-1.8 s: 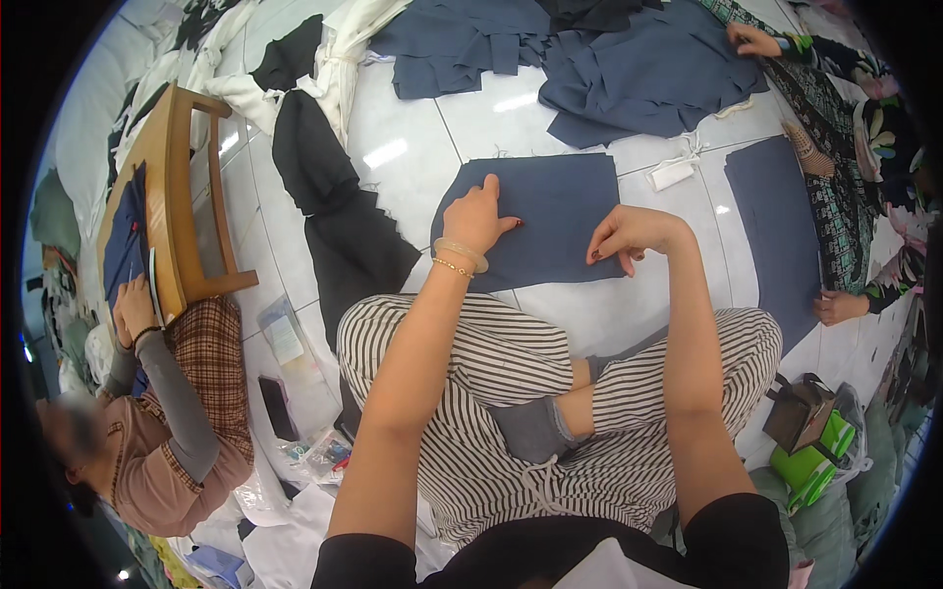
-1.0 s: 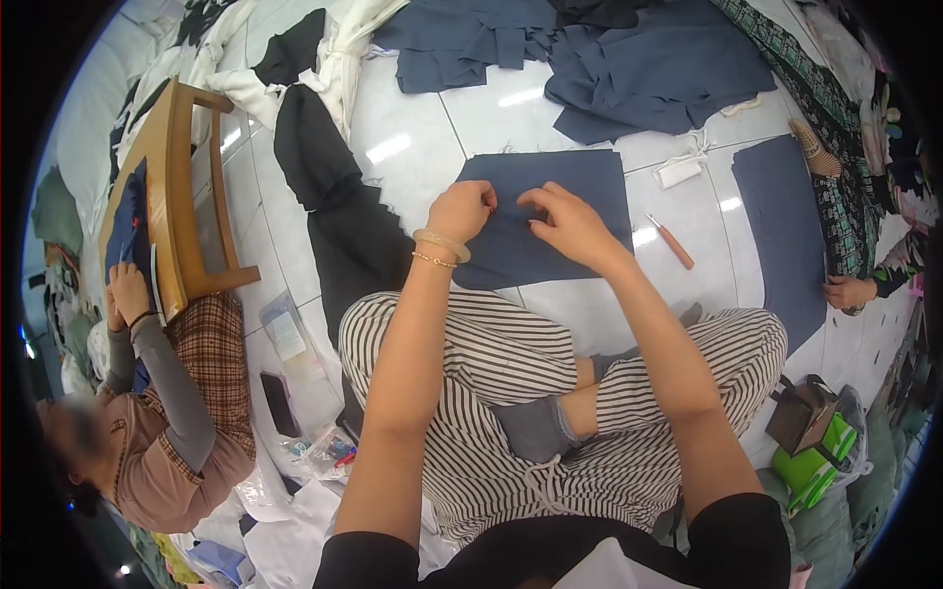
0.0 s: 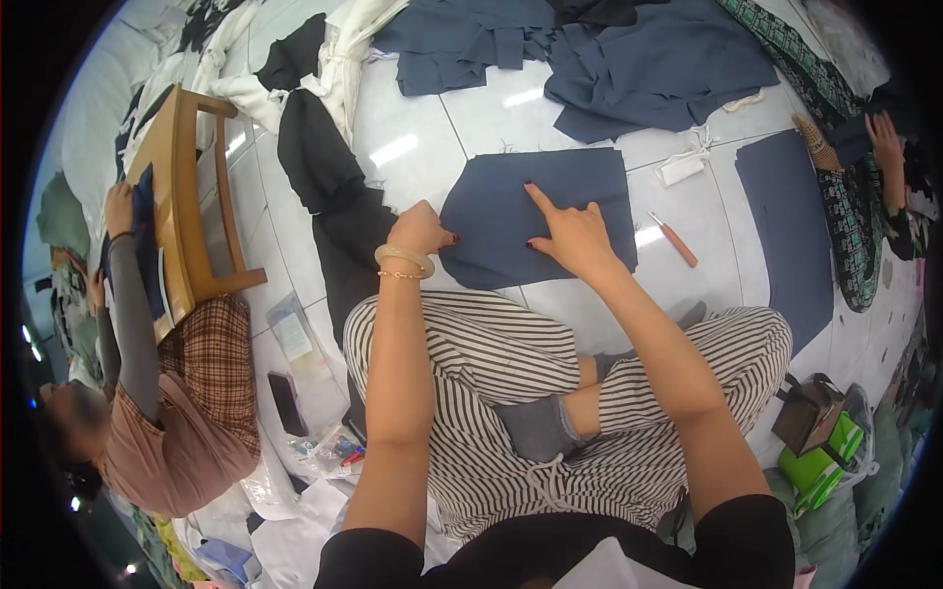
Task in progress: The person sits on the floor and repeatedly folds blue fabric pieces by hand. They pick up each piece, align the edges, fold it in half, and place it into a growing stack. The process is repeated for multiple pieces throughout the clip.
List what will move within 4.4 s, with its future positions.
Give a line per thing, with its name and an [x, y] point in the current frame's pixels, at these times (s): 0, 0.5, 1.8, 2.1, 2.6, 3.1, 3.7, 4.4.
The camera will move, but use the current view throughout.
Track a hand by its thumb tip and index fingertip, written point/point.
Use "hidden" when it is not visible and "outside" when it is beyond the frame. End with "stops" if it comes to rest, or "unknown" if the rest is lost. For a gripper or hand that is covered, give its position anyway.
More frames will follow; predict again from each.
pile of blue fabric pieces: [463, 40] [463, 40] [463, 40] [463, 40] [463, 40] [463, 40] [448, 79] [445, 92]
left hand: [452, 245]/[434, 229] [451, 251]/[457, 238] outside [570, 206]/[584, 203] [558, 205]/[560, 203] [561, 211]/[561, 207] [564, 222]/[559, 210] [571, 224]/[564, 209]
right hand: [534, 245]/[533, 188] [529, 245]/[526, 188] [530, 248]/[528, 190] [534, 248]/[531, 191] [544, 235]/[547, 217] [500, 52]/[512, 14] [454, 107]/[443, 67] [505, 49]/[507, 47]

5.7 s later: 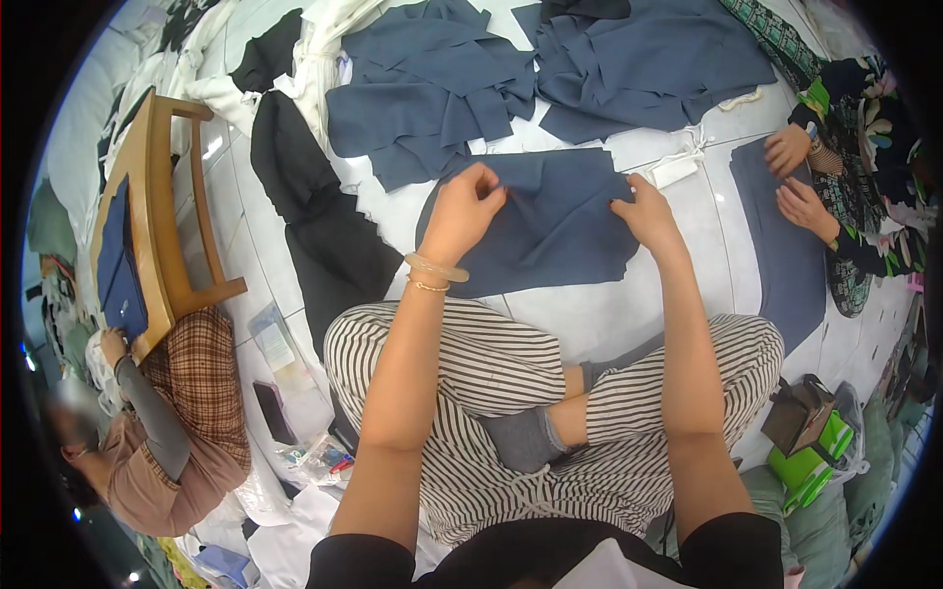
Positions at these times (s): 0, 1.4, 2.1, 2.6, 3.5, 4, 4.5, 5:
blue fabric piece: [548, 215] [507, 167] [513, 149] [520, 215] [524, 218] [518, 220] [517, 221] [500, 224]
left hand: [507, 193]/[494, 190] [428, 153]/[444, 159] [424, 165]/[442, 158] [447, 260]/[456, 252] [456, 172]/[448, 164] [542, 274]/[559, 239] [550, 286]/[564, 246] [556, 260]/[563, 227]
right hand: [611, 200]/[626, 178] [653, 193]/[631, 177] [650, 142]/[627, 151] [613, 204]/[607, 215] [606, 223]/[600, 227] [607, 174]/[597, 180] [607, 181]/[606, 158] [591, 213]/[594, 195]

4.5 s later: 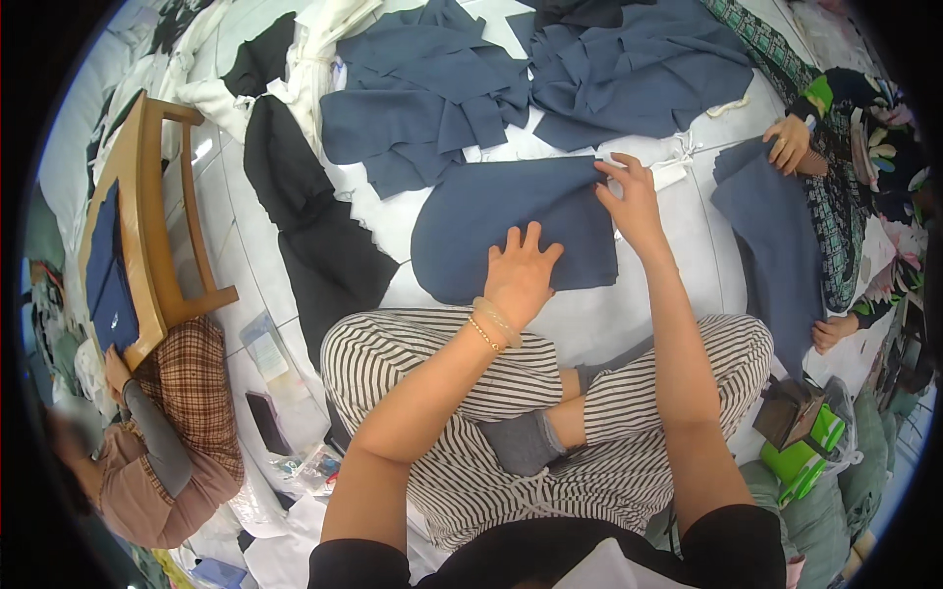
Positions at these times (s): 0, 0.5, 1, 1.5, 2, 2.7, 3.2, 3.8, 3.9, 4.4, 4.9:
blue fabric piece: [514, 227] [498, 230] [506, 231] [504, 233] [479, 236] [479, 236] hidden hidden hidden hidden hidden
blue fabric piece: hidden hidden hidden hidden [409, 46] [577, 200] [544, 227] [526, 216] [526, 216] [524, 228] [525, 226]
left hand: [544, 290]/[557, 251] [550, 265]/[556, 233] [538, 245]/[549, 224] [544, 267]/[568, 228] [548, 268]/[572, 223] [545, 263]/[558, 233] [532, 223]/[525, 196] [471, 188]/[471, 160] [470, 188]/[470, 170] [470, 170]/[459, 160] [462, 209]/[460, 201]
right hand: [599, 187]/[598, 164] [583, 219]/[587, 201] [595, 233]/[604, 249] [577, 257]/[593, 272] [465, 85]/[460, 72] [618, 229]/[621, 245] [550, 309]/[534, 311] [581, 198]/[594, 190] [583, 196]/[595, 191] [615, 256]/[626, 259] [571, 226]/[582, 223]

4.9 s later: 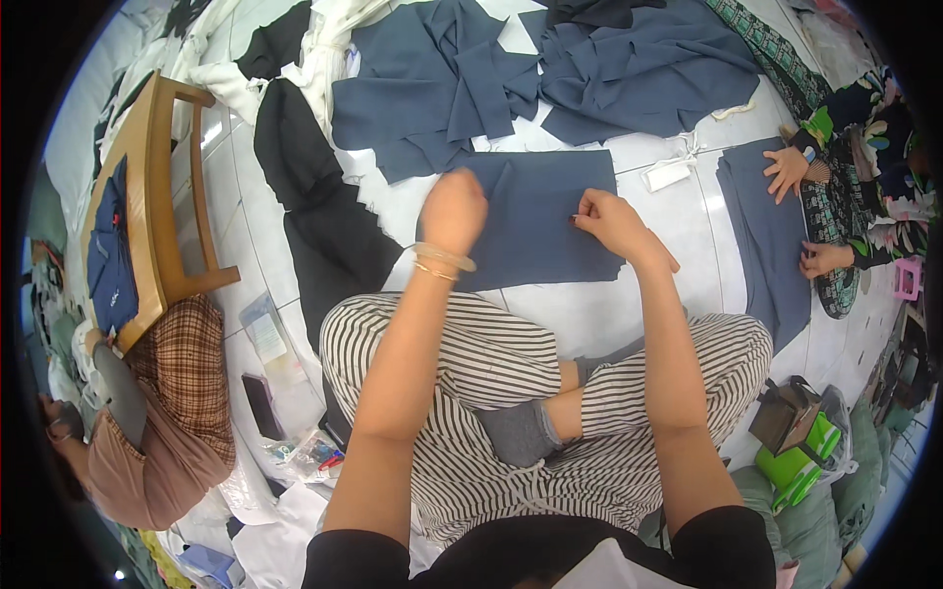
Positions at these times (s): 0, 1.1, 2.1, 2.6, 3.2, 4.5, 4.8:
blue fabric piece: [530, 218] [528, 220] [500, 225] [516, 218] [521, 220] stops
left hand: [469, 198]/[468, 191] [510, 253]/[503, 225] [556, 274]/[556, 227] [551, 209]/[540, 221] [547, 205]/[527, 233] [444, 207]/[430, 206] [463, 192]/[459, 178]
right hand: [576, 220]/[588, 218] [616, 246]/[622, 249] [611, 210]/[611, 203] [602, 223]/[595, 224] [608, 213]/[601, 207] [600, 185]/[607, 164] [604, 188]/[602, 161]

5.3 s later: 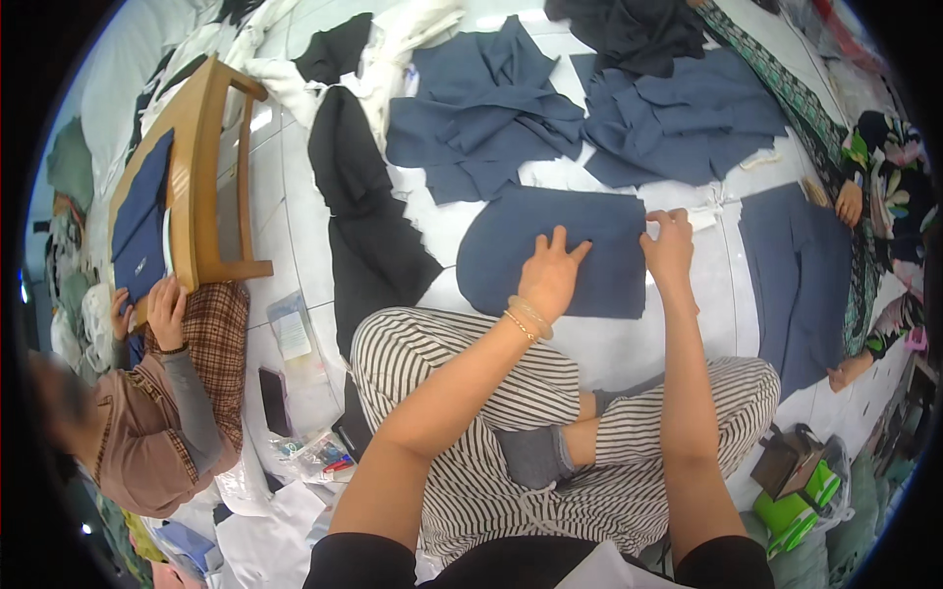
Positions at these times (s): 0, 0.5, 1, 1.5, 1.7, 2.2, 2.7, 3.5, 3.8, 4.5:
blue fabric piece: [551, 252] [552, 275] [552, 275] [552, 275] [552, 275] hidden hidden hidden hidden hidden
blue fabric piece: hidden [500, 114] [615, 225] [585, 221] [584, 223] [564, 235] [556, 238] [569, 230] [562, 242] [556, 249]
left hand: [566, 278]/[587, 242] [571, 276]/[592, 240] [567, 204]/[545, 163] [527, 222]/[514, 216] [520, 247]/[512, 239] [468, 217]/[468, 215] [546, 245]/[555, 224] [506, 201]/[495, 197] [497, 203]/[494, 182] [494, 239]/[496, 217]
right hand: [643, 227]/[645, 210] [513, 119]/[516, 104] [723, 211]/[686, 177] [641, 224]/[625, 221] [642, 226]/[625, 229] [609, 280]/[619, 292] [636, 240]/[636, 240] [635, 234]/[628, 242] [634, 238]/[631, 250] [633, 254]/[631, 261]

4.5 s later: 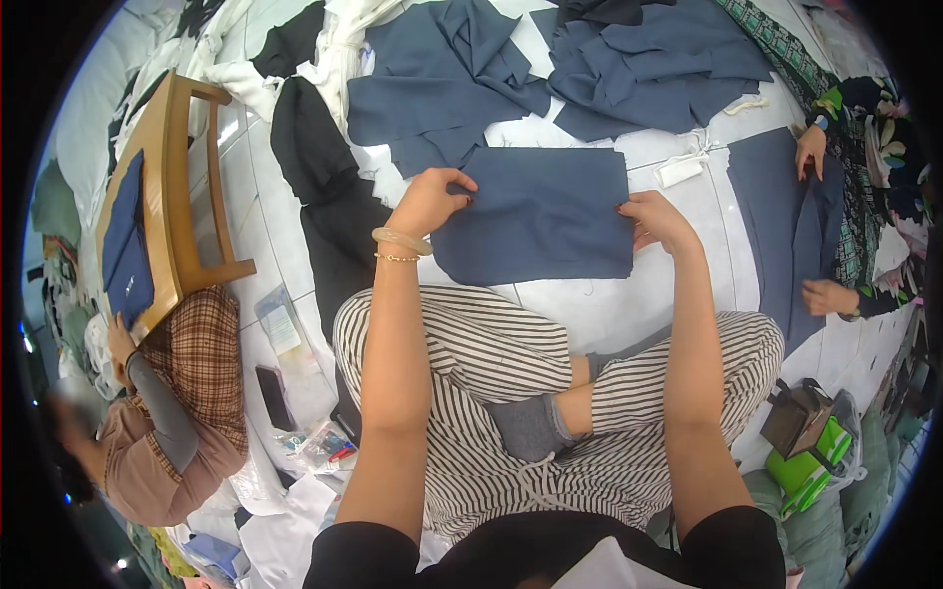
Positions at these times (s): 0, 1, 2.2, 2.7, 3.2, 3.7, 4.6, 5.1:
blue fabric piece: hidden hidden hidden hidden [406, 103] [419, 108] [564, 201] [535, 153]
left hand: [467, 208]/[468, 185] [467, 232]/[459, 204] [531, 205]/[558, 196] [527, 210]/[561, 196] [548, 206]/[556, 199] [554, 206]/[562, 196] [527, 188]/[518, 160] [457, 134]/[468, 133]
right hand: [617, 209]/[616, 217] [616, 221]/[622, 229] [571, 245]/[567, 244] [530, 285]/[513, 277] [473, 131]/[473, 120] [466, 88]/[472, 90] [612, 190]/[613, 198] [627, 168]/[619, 161]

